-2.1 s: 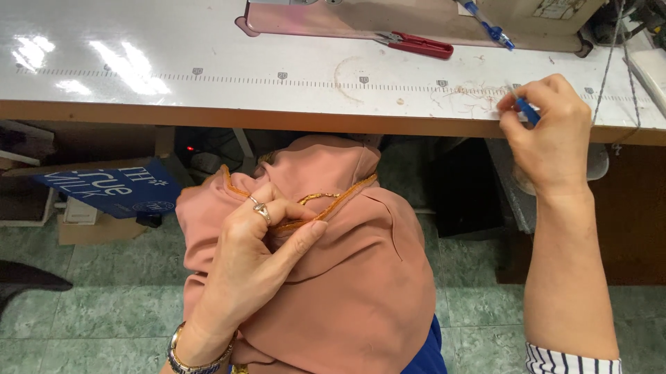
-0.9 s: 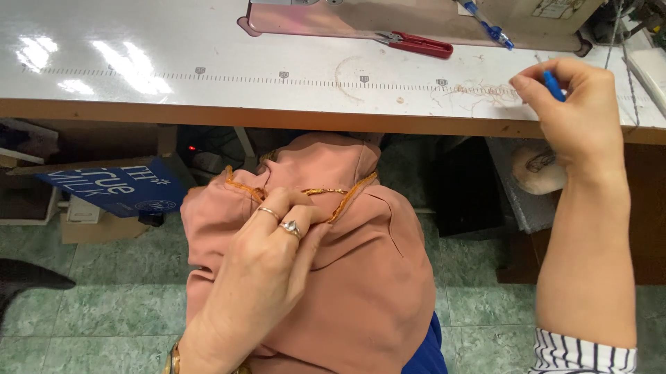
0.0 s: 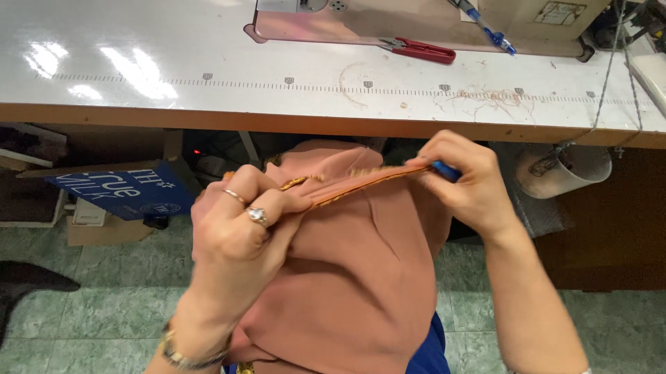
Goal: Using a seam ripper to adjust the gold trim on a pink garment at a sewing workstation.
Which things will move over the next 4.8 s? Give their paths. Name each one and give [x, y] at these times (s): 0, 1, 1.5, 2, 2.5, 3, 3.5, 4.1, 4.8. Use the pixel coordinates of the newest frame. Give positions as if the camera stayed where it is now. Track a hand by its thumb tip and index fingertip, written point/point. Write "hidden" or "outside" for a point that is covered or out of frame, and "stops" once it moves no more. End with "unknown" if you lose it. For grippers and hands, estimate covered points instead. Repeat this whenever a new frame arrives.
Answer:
pink garment with gold trim: [328, 260] [316, 271] [317, 273] [319, 268] stops
blue seam ripper: [443, 169] [376, 243] [374, 245] [397, 199] [390, 205] [376, 190] [476, 78] [487, 63] [397, 197]
left hand: [302, 193]/[301, 201] [318, 226]/[318, 236] [325, 228]/[318, 238] [317, 226]/[318, 240] [319, 228]/[321, 240] [277, 223]/[271, 199] [303, 215]/[310, 235] [304, 216]/[311, 236] [324, 215]/[324, 202]
right hand: [411, 168]/[410, 167] [353, 235]/[337, 210] [350, 235]/[335, 211] [381, 195]/[371, 186] [357, 210]/[363, 207] [370, 195]/[368, 189] [451, 89]/[453, 91] [459, 64]/[456, 86] [378, 197]/[369, 192]

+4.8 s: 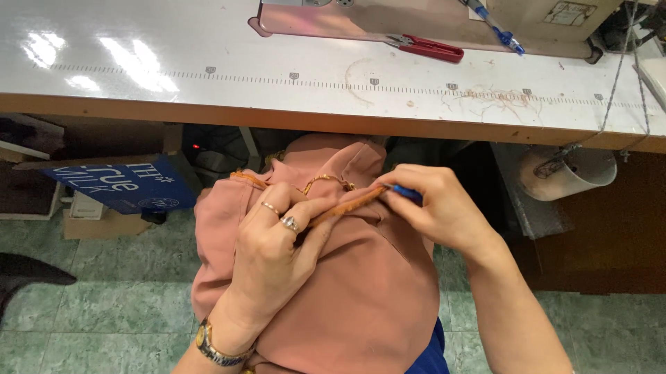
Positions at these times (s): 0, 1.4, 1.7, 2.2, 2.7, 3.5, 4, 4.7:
blue seam ripper: [404, 192] [378, 234] [382, 236] [389, 217] [389, 205] [363, 221] [376, 226] [364, 220]
left hand: [331, 209]/[332, 196] [311, 196]/[325, 215] [311, 195]/[324, 216] [312, 197]/[316, 225] [312, 200]/[311, 230] [315, 203]/[326, 222] [274, 193]/[271, 227] [302, 201]/[320, 213]
right hand: [385, 192]/[375, 187] [349, 219]/[335, 195] [352, 220]/[339, 199] [365, 206]/[360, 192] [371, 204]/[371, 204] [346, 215]/[351, 216] [365, 217]/[367, 221] [329, 220]/[320, 199]

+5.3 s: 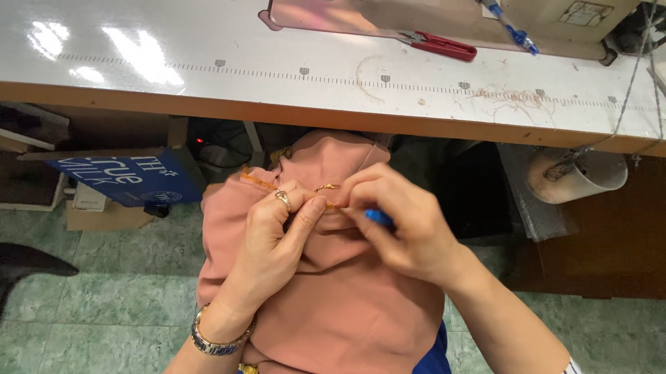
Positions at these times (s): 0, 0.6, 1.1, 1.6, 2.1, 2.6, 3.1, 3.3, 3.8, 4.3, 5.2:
blue seam ripper: [375, 216] [503, 75] [439, 160] [444, 202] [398, 239] [399, 239] [409, 214] [414, 204] [404, 203] [400, 180] [496, 60]
left hand: [318, 200]/[328, 215] [323, 209]/[326, 206] [335, 217]/[342, 208] [323, 201]/[314, 221] [333, 210]/[336, 225] [333, 209]/[335, 224] [334, 209]/[336, 226] [335, 210]/[336, 228] [342, 214]/[338, 232] [352, 219]/[343, 236] [336, 205]/[333, 204]
right hand: [352, 210]/[354, 211] [472, 76]/[472, 79] [394, 173]/[380, 155] [406, 204]/[403, 178] [370, 228]/[356, 199] [369, 226]/[354, 200] [395, 189]/[376, 177] [375, 202]/[371, 189] [366, 209]/[379, 211] [389, 184]/[383, 176] [476, 74]/[472, 75]

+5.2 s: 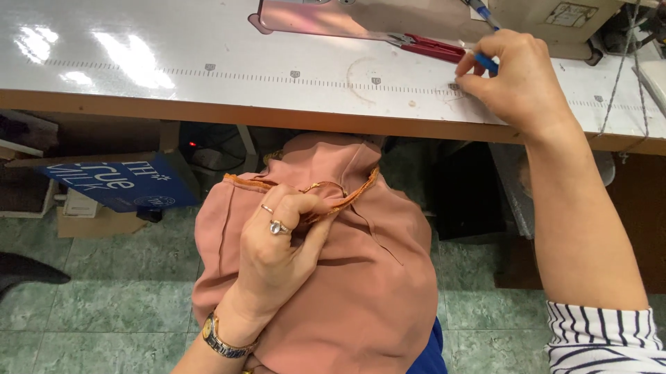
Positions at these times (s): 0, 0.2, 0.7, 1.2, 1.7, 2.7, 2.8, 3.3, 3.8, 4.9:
blue seam ripper: [484, 62] [489, 77] [515, 81] [514, 59] [521, 54] [561, 117] [561, 118] [590, 97] [452, 198] [397, 241]
left hand: [327, 208]/[324, 208] [331, 205]/[333, 190] [335, 203]/[336, 197] [334, 201]/[334, 202] [333, 202]/[334, 203] [342, 203]/[343, 202] [342, 204]/[342, 204] [344, 203]/[345, 202] [339, 194]/[306, 228] [328, 203]/[348, 213]
right hand: [465, 76]/[461, 77] [466, 81]/[463, 81] [481, 83]/[481, 70] [490, 68]/[484, 53] [496, 62]/[488, 61] [543, 111]/[532, 107] [542, 110]/[532, 107] [552, 91]/[547, 94] [425, 188]/[406, 183] [367, 229]/[354, 200]

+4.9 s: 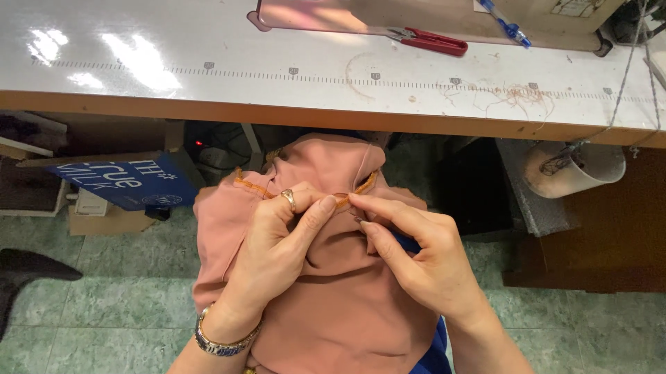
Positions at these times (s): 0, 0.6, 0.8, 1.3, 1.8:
blue seam ripper: [398, 238] [396, 238] [413, 238] [384, 216] [423, 203]
left hand: [328, 199]/[348, 210] [327, 202]/[345, 212] [329, 202]/[339, 220] [334, 205]/[350, 213] [330, 203]/[333, 228]
right hand: [367, 226]/[354, 197] [366, 224]/[354, 198] [377, 214]/[358, 197] [350, 210]/[359, 212] [372, 219]/[379, 195]

